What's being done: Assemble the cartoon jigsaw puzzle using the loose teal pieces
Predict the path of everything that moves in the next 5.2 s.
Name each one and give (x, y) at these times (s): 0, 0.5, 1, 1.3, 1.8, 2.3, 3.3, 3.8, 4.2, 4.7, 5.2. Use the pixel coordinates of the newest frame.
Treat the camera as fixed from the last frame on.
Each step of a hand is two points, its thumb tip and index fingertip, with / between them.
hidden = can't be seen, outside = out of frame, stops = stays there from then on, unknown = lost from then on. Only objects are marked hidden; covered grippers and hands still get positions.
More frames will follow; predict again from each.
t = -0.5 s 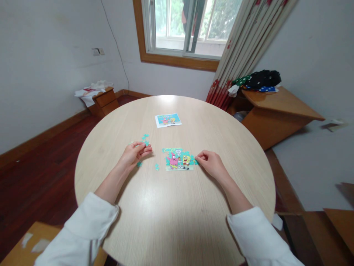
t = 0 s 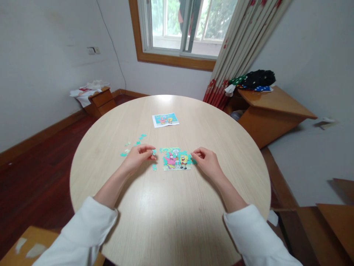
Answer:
teal jigsaw piece: (154, 152) (171, 167) (173, 165) (173, 165) (178, 161) (178, 158) (184, 146) (165, 151) (195, 145) (189, 146) (190, 147)
left hand: (156, 153)/(155, 150) (174, 169)/(167, 163) (173, 164)/(171, 165) (174, 164)/(171, 168) (160, 151)/(156, 154) (162, 154)/(158, 159) (172, 162)/(166, 167) (151, 144)/(148, 150) (153, 146)/(150, 152) stops
right hand: (191, 154)/(191, 157) (170, 167)/(167, 164) (174, 163)/(174, 160) (173, 164)/(173, 161) (177, 159)/(175, 157) (176, 161)/(174, 155) (184, 148)/(181, 144) (166, 154)/(163, 149) (193, 146)/(192, 142) (189, 149)/(186, 144) (189, 149)/(187, 145)

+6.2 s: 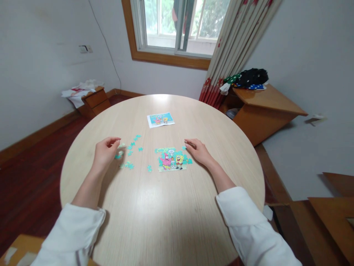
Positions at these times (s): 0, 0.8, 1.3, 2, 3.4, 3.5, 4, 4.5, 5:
teal and yellow jigsaw piece: (127, 164) (127, 163) (152, 157) (163, 160) (178, 147) (178, 147) (176, 148) (176, 148) (178, 147)
left hand: (122, 142)/(122, 142) (127, 166)/(128, 164) (154, 158)/(146, 155) (165, 160)/(160, 159) (166, 173)/(170, 175) stops
right hand: (186, 145)/(183, 141) (186, 145)/(183, 142) (172, 151)/(168, 149) (163, 159)/(161, 159) (177, 147)/(175, 147) (177, 147)/(175, 148) (179, 148)/(175, 149) (177, 148)/(175, 149) (180, 146)/(177, 146)

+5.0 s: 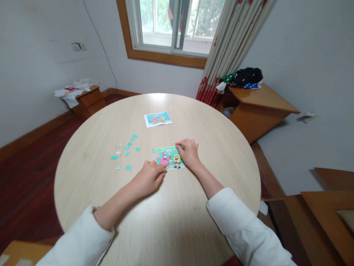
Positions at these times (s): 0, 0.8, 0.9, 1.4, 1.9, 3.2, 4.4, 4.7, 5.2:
left hand: (164, 173)/(167, 176) (164, 173)/(168, 176) (164, 173)/(168, 176) (175, 164)/(176, 157) (178, 164)/(177, 155) (175, 163)/(174, 155) (172, 161)/(173, 160) (182, 180)/(177, 187) (183, 190)/(177, 195)
right hand: (178, 145)/(175, 146) (177, 148)/(174, 148) (177, 148)/(174, 148) (176, 149)/(174, 148) (176, 149)/(174, 148) (180, 146)/(178, 146) (183, 148)/(181, 146) stops

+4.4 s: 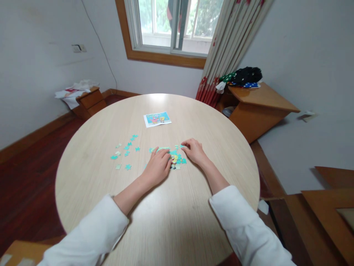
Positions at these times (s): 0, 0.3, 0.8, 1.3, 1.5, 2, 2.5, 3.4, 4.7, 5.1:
left hand: (172, 160)/(172, 160) (182, 179)/(177, 187) (182, 189)/(177, 195) stops

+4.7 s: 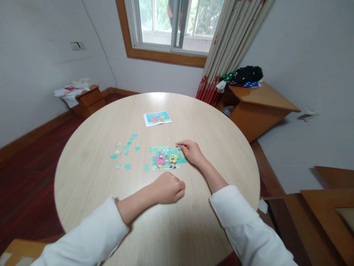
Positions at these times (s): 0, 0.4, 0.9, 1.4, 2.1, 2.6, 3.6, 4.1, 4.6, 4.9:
teal jigsaw piece: hidden hidden hidden (183, 146) (184, 146) (184, 146) (168, 156) (164, 155) (146, 148) (142, 147)
left hand: (181, 189)/(176, 194) (182, 189)/(177, 194) (182, 189)/(176, 195) (181, 189)/(175, 194) (181, 189)/(176, 194) (181, 189)/(176, 194) (159, 149)/(156, 152) (165, 157)/(165, 154) (148, 147)/(145, 147) (142, 146)/(139, 147)
right hand: (181, 146)/(175, 145) (179, 145)/(174, 145) (180, 146)/(176, 143) (184, 146)/(181, 143) (184, 148)/(182, 145) (184, 147)/(182, 145) (169, 157)/(168, 154) (166, 158)/(164, 154) (169, 154)/(167, 149) (171, 152)/(169, 147)

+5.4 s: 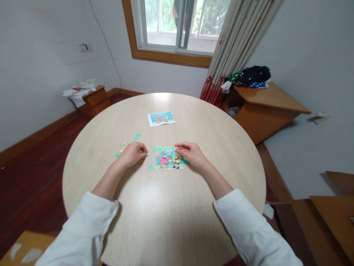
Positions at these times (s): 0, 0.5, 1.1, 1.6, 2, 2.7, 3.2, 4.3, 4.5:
left hand: (148, 154)/(147, 155) (149, 168)/(151, 165) (147, 168)/(148, 168) (153, 172)/(152, 169) (155, 165)/(152, 170) (152, 171)/(147, 171) (152, 171)/(146, 169) (117, 144)/(119, 145) (119, 148)/(118, 149)
right hand: (175, 151)/(173, 148) (177, 150)/(175, 147) (184, 145)/(182, 141) stops

